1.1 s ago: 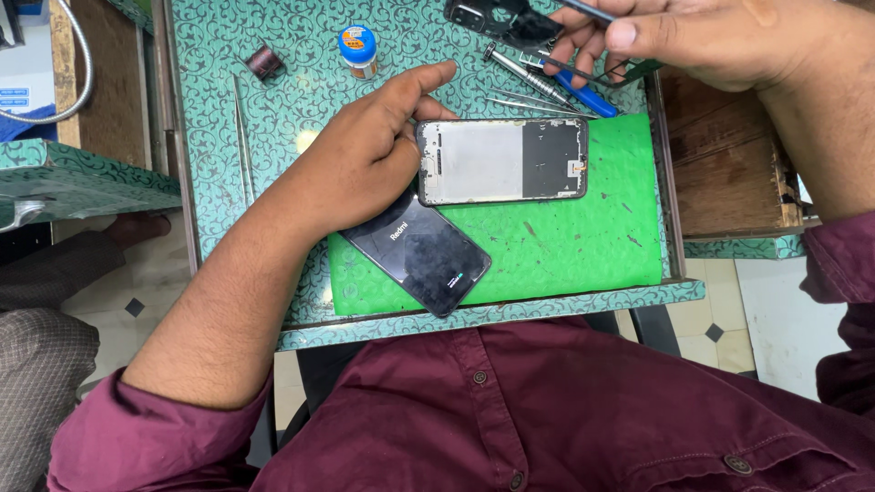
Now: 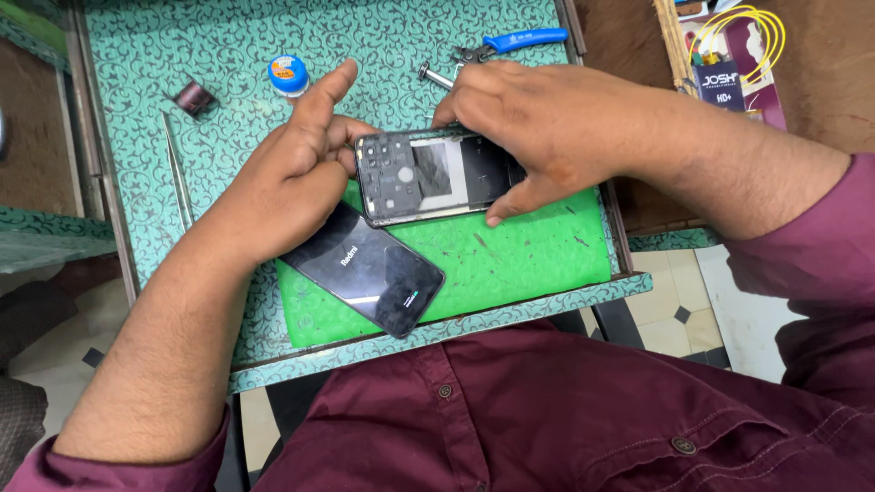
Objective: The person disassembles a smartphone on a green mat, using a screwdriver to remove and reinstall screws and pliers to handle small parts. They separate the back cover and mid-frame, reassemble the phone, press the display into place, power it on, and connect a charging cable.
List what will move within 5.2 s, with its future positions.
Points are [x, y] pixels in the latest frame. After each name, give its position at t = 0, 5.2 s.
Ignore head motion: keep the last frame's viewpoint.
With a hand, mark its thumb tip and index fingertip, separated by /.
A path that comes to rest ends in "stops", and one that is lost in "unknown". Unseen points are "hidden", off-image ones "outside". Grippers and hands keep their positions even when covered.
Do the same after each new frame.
left hand: [348, 163]/[351, 67] [371, 121]/[370, 115]

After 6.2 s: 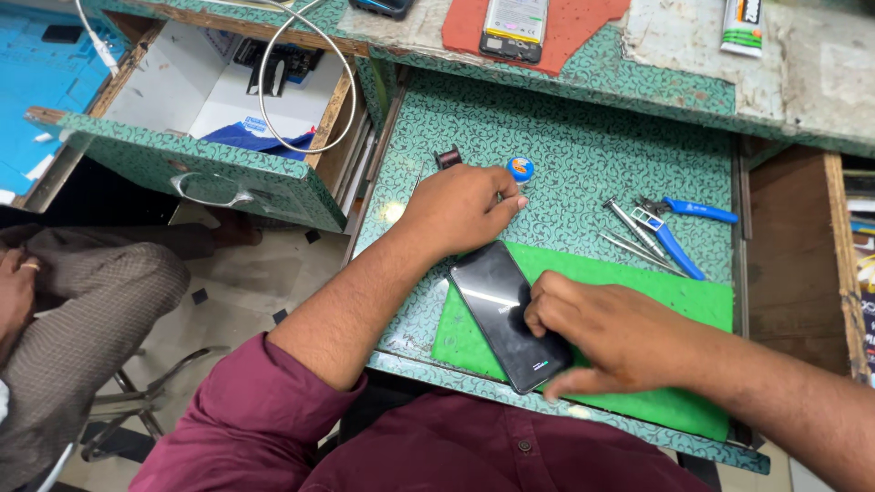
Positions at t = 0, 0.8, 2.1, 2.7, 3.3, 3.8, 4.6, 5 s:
teal Redmi smartphone: [509, 316] [519, 258] [530, 261] [552, 272] [575, 281] [565, 284] [556, 278] [552, 275]
left hand: [523, 203]/[509, 203] [510, 151]/[525, 161] [460, 129]/[565, 145] [509, 158]/[585, 189] [539, 223]/[555, 233] [537, 232]/[543, 243] [540, 213]/[538, 229] [536, 207]/[534, 225]
right hand: [554, 404]/[542, 329] [535, 346]/[545, 214] [535, 296]/[527, 250] [549, 305]/[526, 261] [583, 309]/[523, 260] [568, 318]/[524, 265] [601, 264]/[580, 228] [657, 244]/[633, 214]

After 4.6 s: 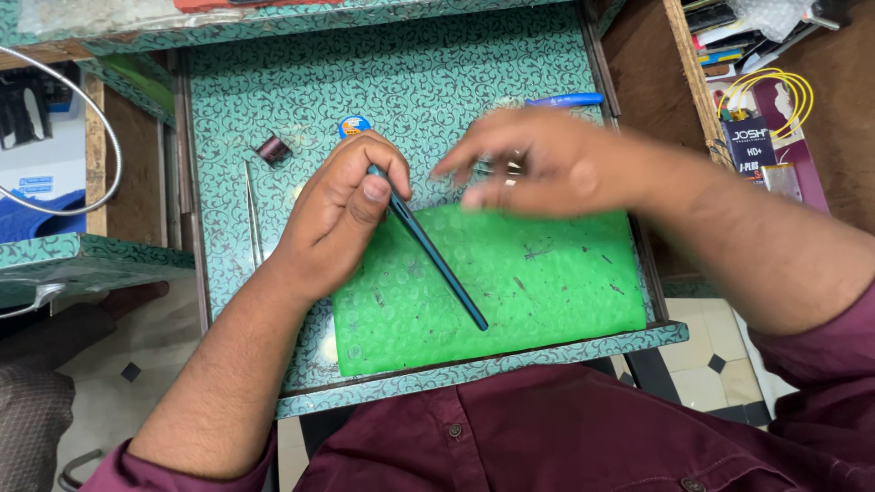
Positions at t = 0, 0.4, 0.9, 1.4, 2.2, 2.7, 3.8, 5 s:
teal Redmi smartphone: [428, 247] [428, 241] [433, 235] [455, 212] [450, 194] [441, 185] stops
white SIM card tray: [514, 134] [515, 134] [507, 85] [497, 106] [456, 144] [460, 161] [451, 174] hidden
left hand: [381, 185]/[400, 193] [379, 176]/[397, 187] [395, 187]/[406, 179] [415, 203]/[416, 184] [414, 200]/[414, 174] [418, 192]/[408, 172] [426, 190]/[418, 167] [380, 169]/[378, 158]
right hand: [481, 202]/[451, 169] [539, 148]/[506, 125] [519, 89]/[513, 81] [489, 124]/[498, 104] [483, 159]/[468, 128] [464, 172]/[463, 156] [443, 187]/[476, 157] [470, 137]/[429, 161]

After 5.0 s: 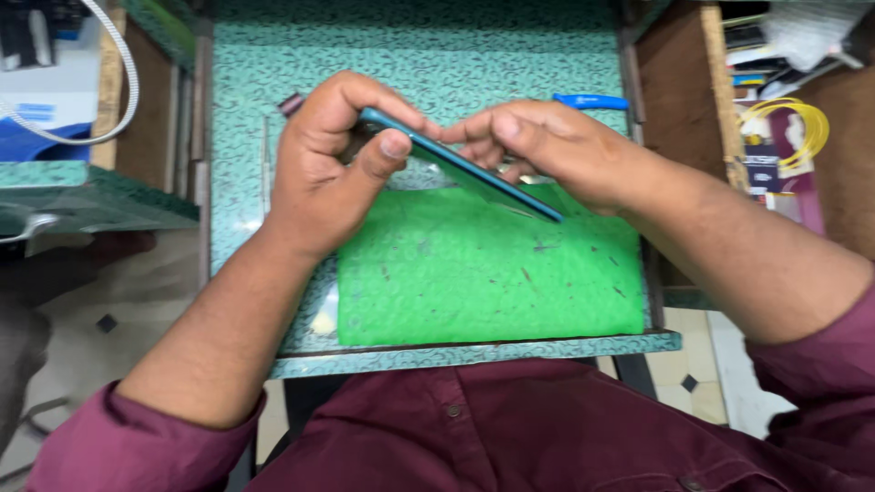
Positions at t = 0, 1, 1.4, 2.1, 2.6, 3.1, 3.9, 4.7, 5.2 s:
teal Redmi smartphone: [462, 165] [460, 139] [460, 139] [479, 148] [489, 148] [485, 161] [490, 168] [498, 164] [473, 164]
left hand: [408, 139]/[406, 129] [390, 115]/[387, 32] [397, 121]/[397, 40] [409, 125]/[408, 64] [376, 79]/[375, 62] outside outside unknown
right hand: [500, 121]/[450, 142] [519, 84]/[448, 143] [520, 80]/[430, 130] [536, 89]/[436, 118] [525, 88]/[450, 141] [496, 109]/[455, 161] [497, 114]/[470, 173] [518, 121]/[476, 165] [483, 106]/[443, 175]

